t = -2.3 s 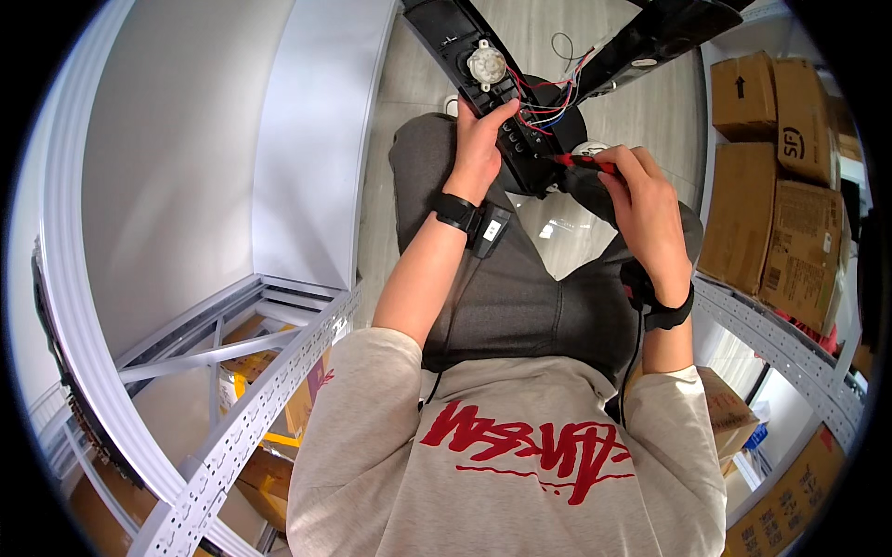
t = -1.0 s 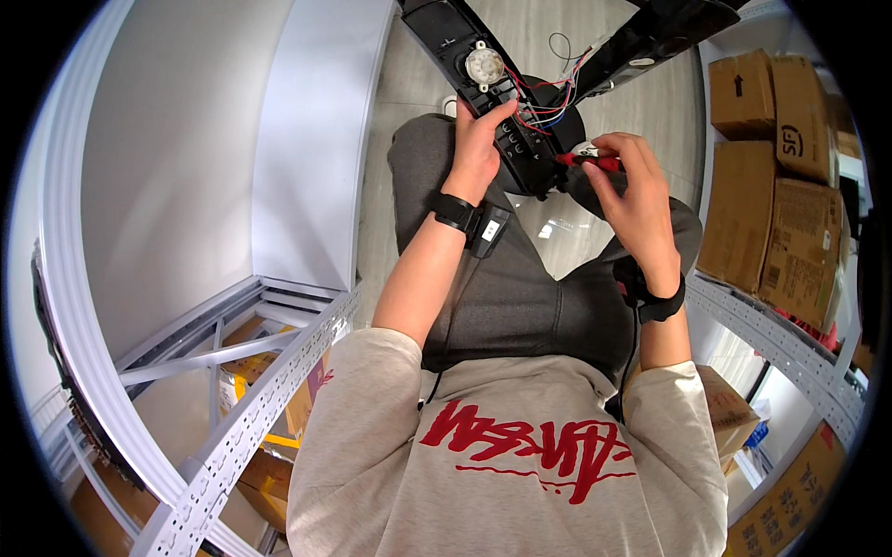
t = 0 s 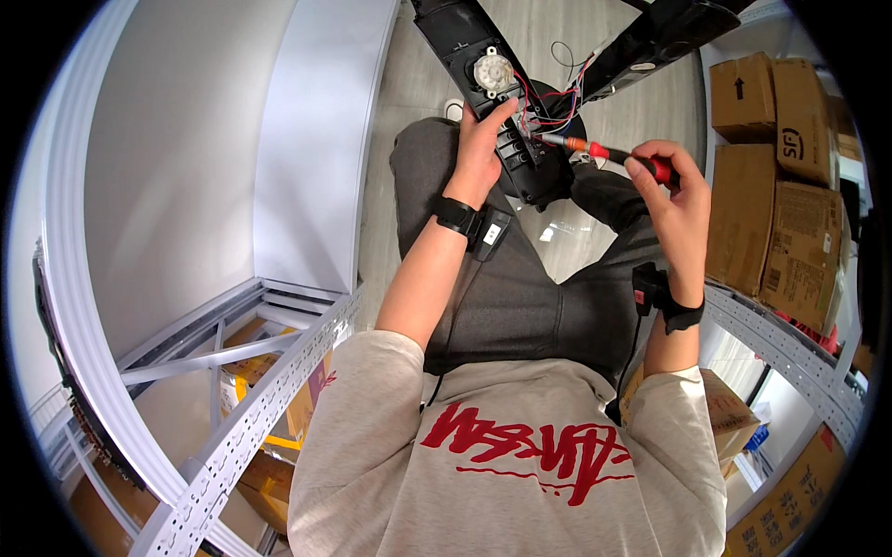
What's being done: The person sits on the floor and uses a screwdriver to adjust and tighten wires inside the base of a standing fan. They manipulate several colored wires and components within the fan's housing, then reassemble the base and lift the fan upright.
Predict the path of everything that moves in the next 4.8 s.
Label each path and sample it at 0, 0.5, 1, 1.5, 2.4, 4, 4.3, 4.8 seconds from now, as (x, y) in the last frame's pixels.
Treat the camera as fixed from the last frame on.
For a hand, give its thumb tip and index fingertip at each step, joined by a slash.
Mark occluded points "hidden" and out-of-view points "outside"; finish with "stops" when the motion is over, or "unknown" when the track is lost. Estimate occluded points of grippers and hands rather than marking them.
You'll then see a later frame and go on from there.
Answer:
red and black screwdriver: (602, 152) (565, 101) (578, 120) (578, 122) (561, 111) (613, 150) (596, 161) (578, 183)
black fan control panel cover with timer: (495, 92) (504, 101) (501, 105) (498, 106) (510, 111) (493, 109) stops
left hand: (514, 103)/(497, 84) (502, 90)/(487, 78) (464, 87)/(478, 83) (465, 89)/(471, 81) (487, 88)/(494, 73) (467, 86)/(475, 72) stops
right hand: (632, 164)/(639, 153) (589, 113)/(597, 107) (602, 130)/(608, 126) (602, 132)/(607, 130) (584, 117)/(590, 115) (634, 130)/(626, 121) (620, 145)/(611, 140) (578, 166)/(573, 155)

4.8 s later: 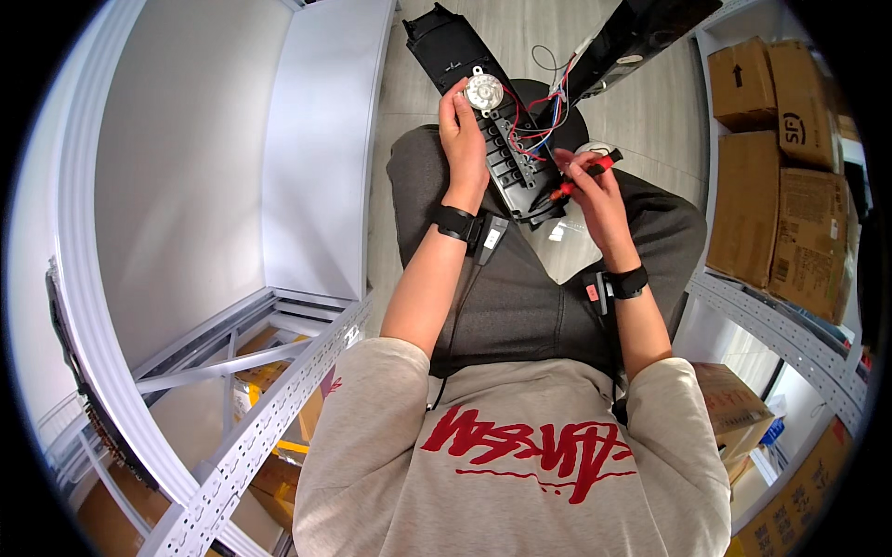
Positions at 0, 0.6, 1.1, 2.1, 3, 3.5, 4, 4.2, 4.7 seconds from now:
red and black screwdriver: (577, 182) (560, 178) (555, 180) (556, 186) (599, 161) (520, 166) (573, 154) stops
switch assembly with gray push buttons: (516, 152) (518, 152) (514, 156) (515, 167) (515, 167) (510, 153) (522, 134) (530, 134) (533, 137)
left hand: (457, 94)/(467, 80) (465, 101)/(469, 86) (434, 82)/(440, 74) (496, 135)/(499, 127) (496, 133)/(497, 122) (486, 122)/(493, 117) (480, 119)/(488, 116) (487, 123)/(474, 106) (501, 128)/(504, 123)
right hand: (575, 166)/(571, 155) (545, 174)/(546, 153) (543, 175)/(544, 157) (544, 182)/(545, 169) (573, 159)/(569, 158) (515, 182)/(535, 151) (536, 159)/(538, 144) (545, 159)/(536, 146) (548, 163)/(540, 147)

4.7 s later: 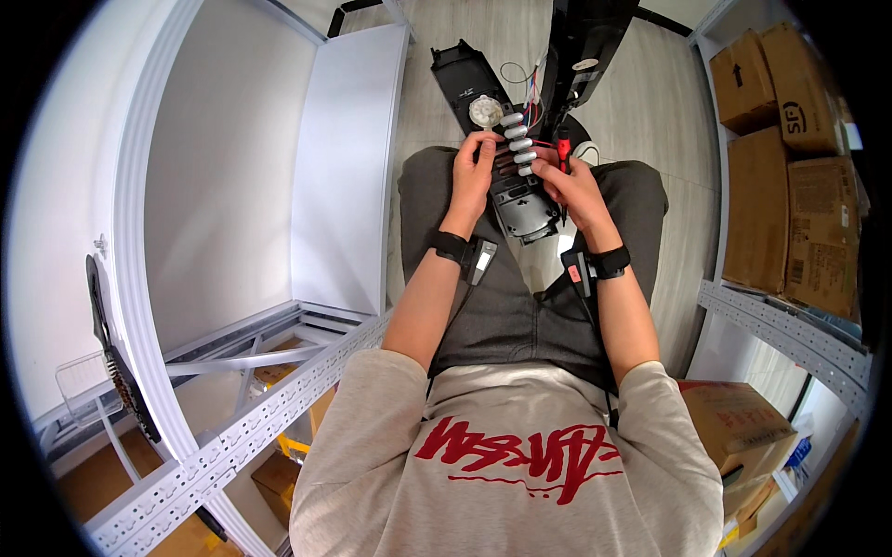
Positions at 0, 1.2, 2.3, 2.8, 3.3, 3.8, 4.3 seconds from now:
red and black screwdriver: (563, 160) (558, 164) (553, 167) stops
switch assembly with gray push buttons: (520, 145) (517, 155) (513, 160) (511, 162) stops
left hand: (492, 139)/(497, 136) (514, 154)/(512, 141) (511, 153)/(512, 148) (511, 152)/(508, 150) (514, 156)/(515, 152) (506, 151)/(512, 153) (507, 151)/(514, 153)
right hand: (534, 168)/(529, 155) (524, 171)/(529, 159) (521, 179)/(525, 159) (518, 182)/(523, 163) (524, 170)/(530, 164) (523, 172)/(529, 165) (519, 178)/(528, 163)

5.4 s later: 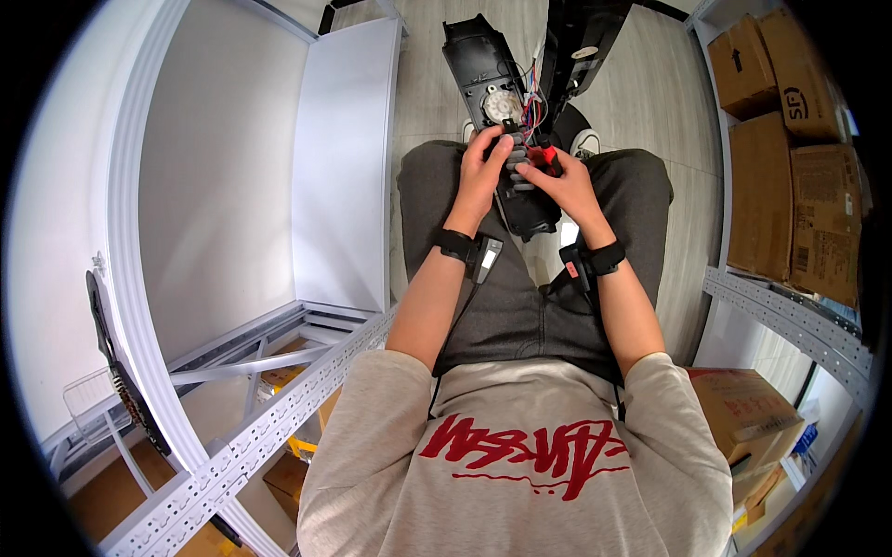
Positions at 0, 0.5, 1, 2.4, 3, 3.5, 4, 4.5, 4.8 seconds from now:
left hand: (506, 139)/(506, 131) (494, 132)/(500, 125) (488, 132)/(501, 123) (518, 150)/(508, 123) (518, 151)/(508, 122) (505, 138)/(504, 124) (507, 142)/(506, 120) (511, 143)/(504, 122) (500, 140)/(501, 122)

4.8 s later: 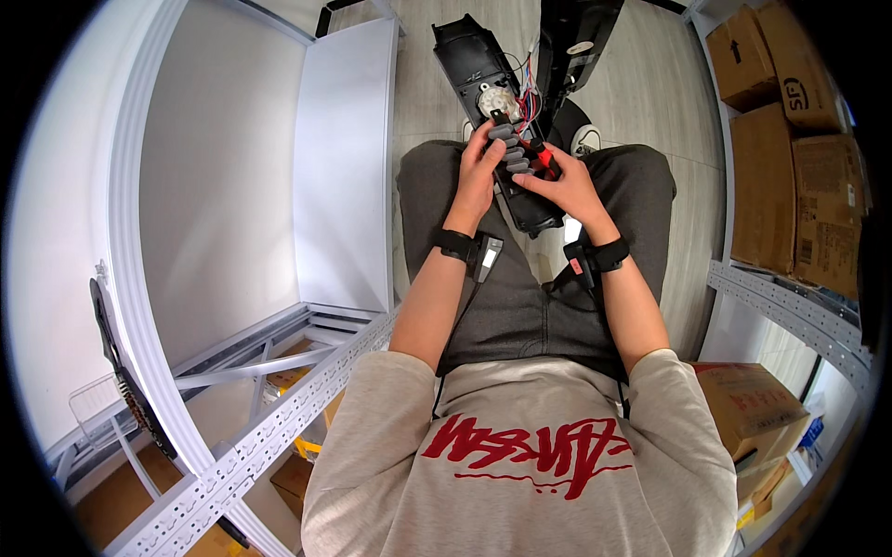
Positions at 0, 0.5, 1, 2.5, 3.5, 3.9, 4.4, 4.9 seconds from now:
left hand: (499, 138)/(500, 119) (490, 134)/(496, 120) (488, 131)/(495, 113) (521, 155)/(510, 124) (508, 144)/(503, 120) (515, 149)/(507, 125) (497, 138)/(501, 120) (479, 132)/(498, 120)

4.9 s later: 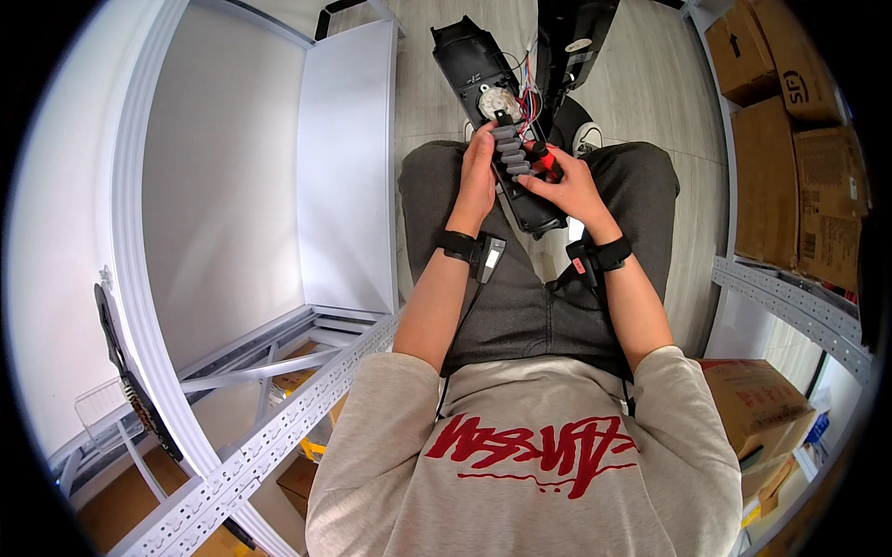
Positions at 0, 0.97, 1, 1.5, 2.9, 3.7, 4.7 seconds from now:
red and black screwdriver: (548, 163) (582, 143) (578, 144) (556, 156) (594, 142) (599, 141) (575, 153)
black fan control panel cover with timer: (500, 124) (483, 129) (483, 129) (491, 126) (489, 124) (480, 126) (471, 115)
switch assembly with gray push buttons: (511, 150) (546, 122) (539, 125) (517, 147) (562, 119) (570, 114) (531, 131)
left hand: (479, 132)/(498, 120) (485, 131)/(461, 103) (486, 130)/(469, 106) (491, 133)/(491, 118) (467, 120)/(481, 101) (476, 123)/(462, 97) (487, 122)/(427, 86)
right hand: (520, 183)/(532, 146) (562, 146)/(552, 128) (557, 149)/(550, 129) (528, 172)/(533, 143) (581, 135)/(561, 144) (579, 138)/(561, 120) (545, 167)/(543, 132)

